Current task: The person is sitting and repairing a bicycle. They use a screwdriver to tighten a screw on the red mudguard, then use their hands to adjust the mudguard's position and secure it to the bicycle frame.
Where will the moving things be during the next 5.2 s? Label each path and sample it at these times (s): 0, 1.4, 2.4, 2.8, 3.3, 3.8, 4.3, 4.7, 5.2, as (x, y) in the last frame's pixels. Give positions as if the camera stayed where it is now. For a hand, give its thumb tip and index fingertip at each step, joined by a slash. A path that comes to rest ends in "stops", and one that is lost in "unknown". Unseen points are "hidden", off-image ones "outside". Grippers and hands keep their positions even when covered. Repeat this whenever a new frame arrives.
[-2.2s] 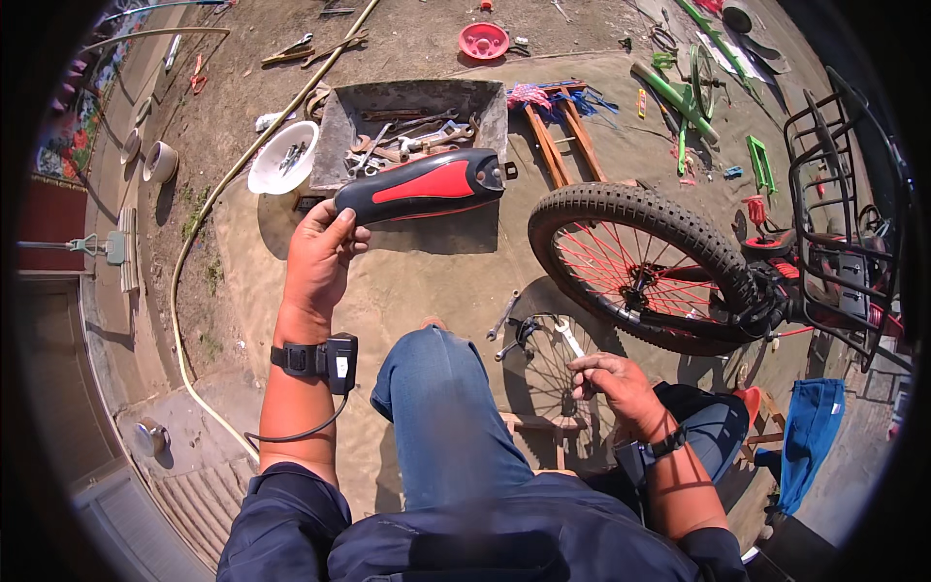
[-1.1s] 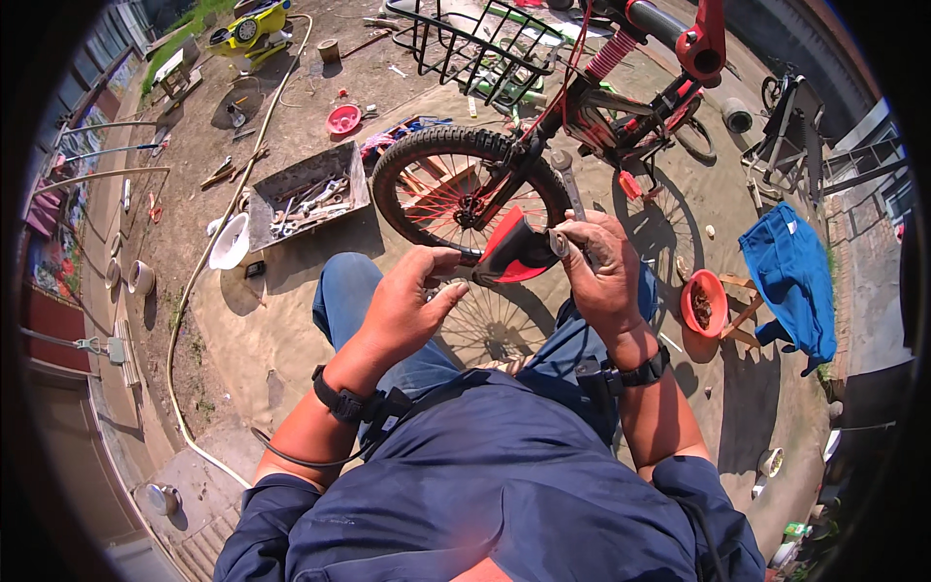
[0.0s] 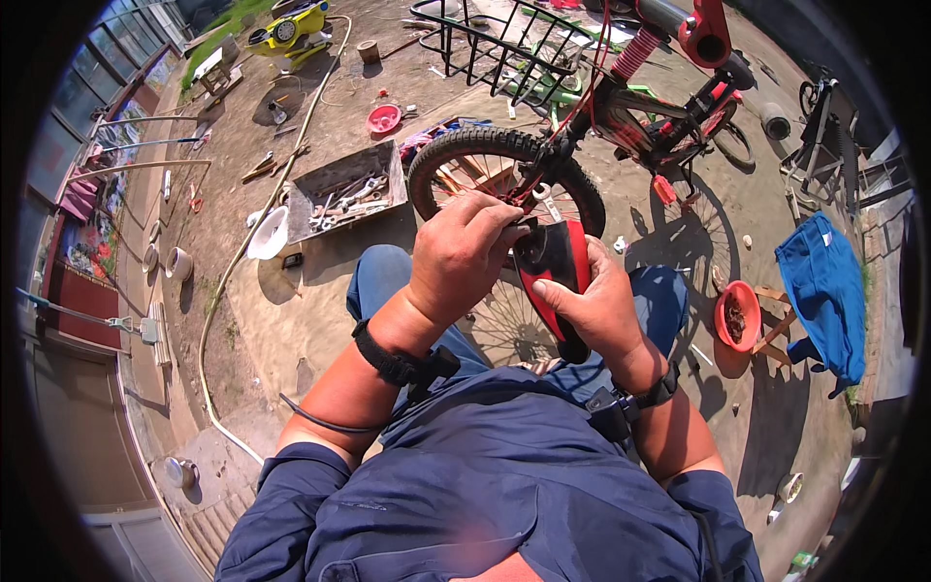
red and black mudguard: (557, 276) (579, 325) (573, 321) (555, 307) (543, 295) (547, 284) (592, 275) (599, 293) (598, 310)
silver wrench: (551, 208) (585, 239) (619, 225) (597, 253) (576, 279) (596, 256) (601, 246) (600, 242) (592, 245)
left hand: (516, 229)/(517, 212) (524, 337)/(527, 363) (514, 342)/(503, 367) (498, 312)/(504, 336) (483, 286)/(502, 302) (507, 280)/(522, 294) (572, 262)/(579, 269) (560, 257)/(563, 249) (563, 254)/(575, 240)
right hand: (537, 286)/(547, 244) (600, 284)/(589, 259) (611, 268)/(627, 262) (591, 276)/(599, 281) (572, 299)/(572, 302) (573, 303)/(579, 275) (586, 299)/(589, 275) (596, 291)/(603, 269) (616, 280)/(598, 269)

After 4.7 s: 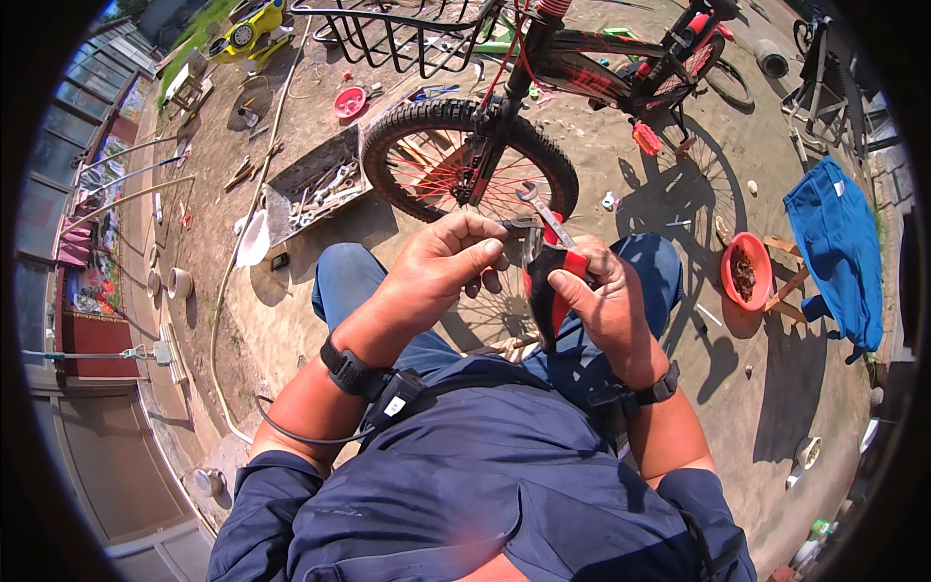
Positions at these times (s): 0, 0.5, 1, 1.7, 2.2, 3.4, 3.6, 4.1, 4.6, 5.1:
red and black mudguard: (550, 282) (546, 305) (529, 299) (504, 296) (443, 255) (458, 207) stops
silver wrench: (550, 220) (534, 228) (549, 217) (578, 233) (586, 152) (546, 100) (542, 100) (544, 104) (542, 103) (536, 127)
left hand: (495, 247)/(503, 235) (500, 242)/(511, 225) (491, 235)/(494, 221) (466, 245)/(473, 230) (410, 174)/(423, 169) (466, 122)/(465, 120) stops
right hand: (549, 279)/(557, 251) (565, 268)/(545, 255) (553, 257)/(541, 241) (588, 249)/(576, 235) (600, 143)/(597, 152) (557, 96)/(552, 98) (551, 96)/(551, 99) (561, 95)/(558, 98) (554, 84)/(549, 94) (530, 127)/(523, 119)

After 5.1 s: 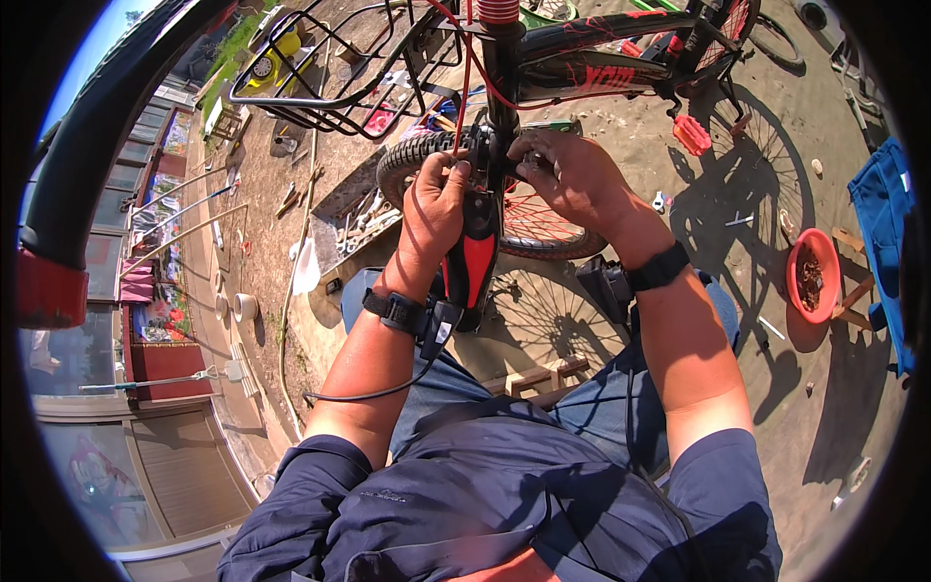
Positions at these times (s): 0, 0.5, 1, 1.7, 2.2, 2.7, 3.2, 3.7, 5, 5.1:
silver wrench: (535, 159) (525, 189) (553, 168) (537, 188) (537, 180) (537, 177) (544, 154) (544, 143) (563, 172) (562, 172)
right hand: (526, 162)/(518, 151) (537, 198)/(522, 189) (550, 175)/(549, 158) (537, 165)/(521, 164) (536, 161)/(520, 160) (530, 157)/(521, 159) (547, 173)/(544, 161) (559, 155)/(556, 143) (578, 171)/(571, 200) (579, 171)/(573, 199)

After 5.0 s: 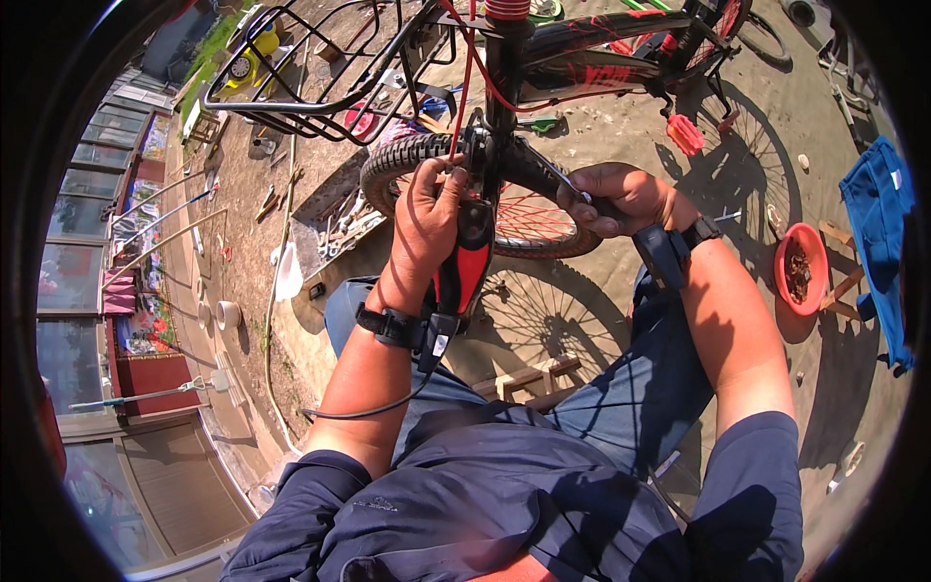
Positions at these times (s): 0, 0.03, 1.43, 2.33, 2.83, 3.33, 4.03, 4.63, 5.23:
silver wrench: (559, 175) (558, 174) (544, 146) (546, 160) (545, 125) (542, 154) (550, 111) (549, 147) (549, 149)
right hand: (575, 173)/(567, 203) (576, 174)/(570, 202) (561, 148)/(570, 144) (558, 183)/(558, 175) (577, 110)/(578, 102) (559, 160)/(553, 163) (579, 112)/(575, 106) (573, 152)/(568, 160) (574, 155)/(567, 165)

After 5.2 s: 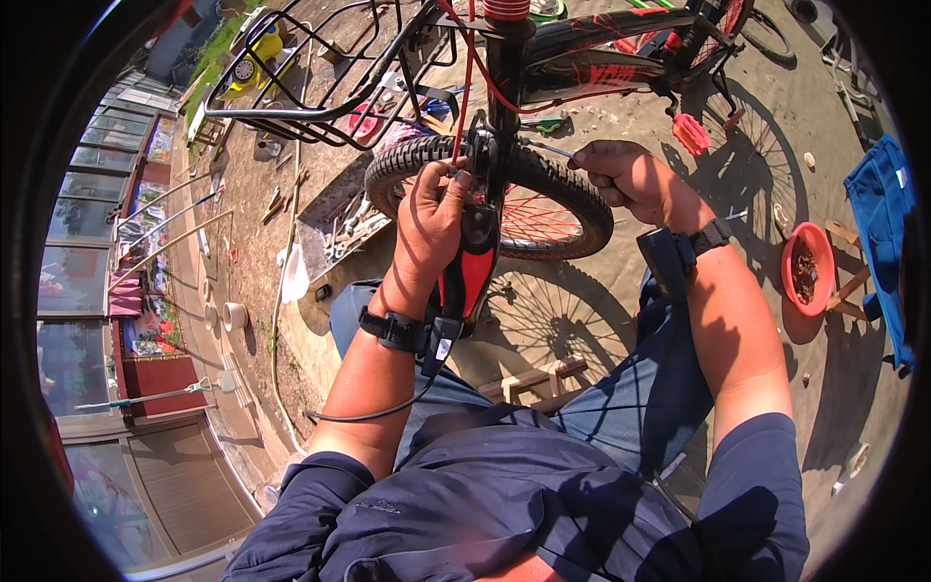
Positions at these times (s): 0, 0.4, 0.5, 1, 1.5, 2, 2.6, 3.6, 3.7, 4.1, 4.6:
silver wrench: (554, 150) (553, 151) (553, 152) (552, 160) (549, 134) (552, 166) (554, 158) (544, 140) (539, 142) stops
left hand: (464, 177)/(464, 165) (464, 177)/(466, 164) (464, 177)/(465, 165) (463, 178)/(465, 166) (464, 178)/(464, 164) (462, 176)/(466, 163) (466, 176)/(467, 163) (453, 186)/(457, 192) stops
right hand: (580, 156)/(573, 166) (576, 156)/(573, 168) (574, 156)/(575, 169) (565, 165)/(566, 176) (574, 129)/(577, 119) (560, 182)/(568, 169) (568, 157)/(561, 159) (531, 132)/(540, 160) (526, 134)/(534, 164) (519, 144)/(528, 160) (520, 146)/(528, 158)

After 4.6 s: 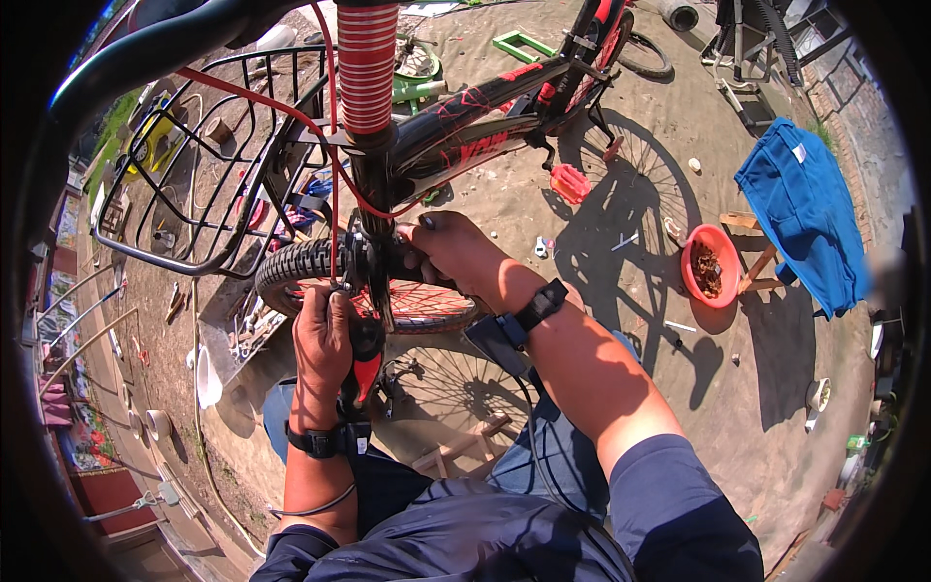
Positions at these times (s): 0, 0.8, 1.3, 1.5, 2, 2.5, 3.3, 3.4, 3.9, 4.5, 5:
red and black mudguard: (365, 359) (361, 368) (363, 368) (364, 369) (361, 369) (363, 369) (365, 374) (365, 374) (369, 370) (377, 374) (379, 379)
right hand: (400, 237)/(410, 247) (395, 232)/(403, 241) (392, 235)/(396, 235) (392, 234)/(397, 234) (391, 237)/(396, 235) (382, 236)/(389, 237) (380, 231)/(385, 232) (380, 233)/(385, 230) (386, 225)/(390, 237) (396, 230)/(399, 223) (400, 221)/(407, 229)

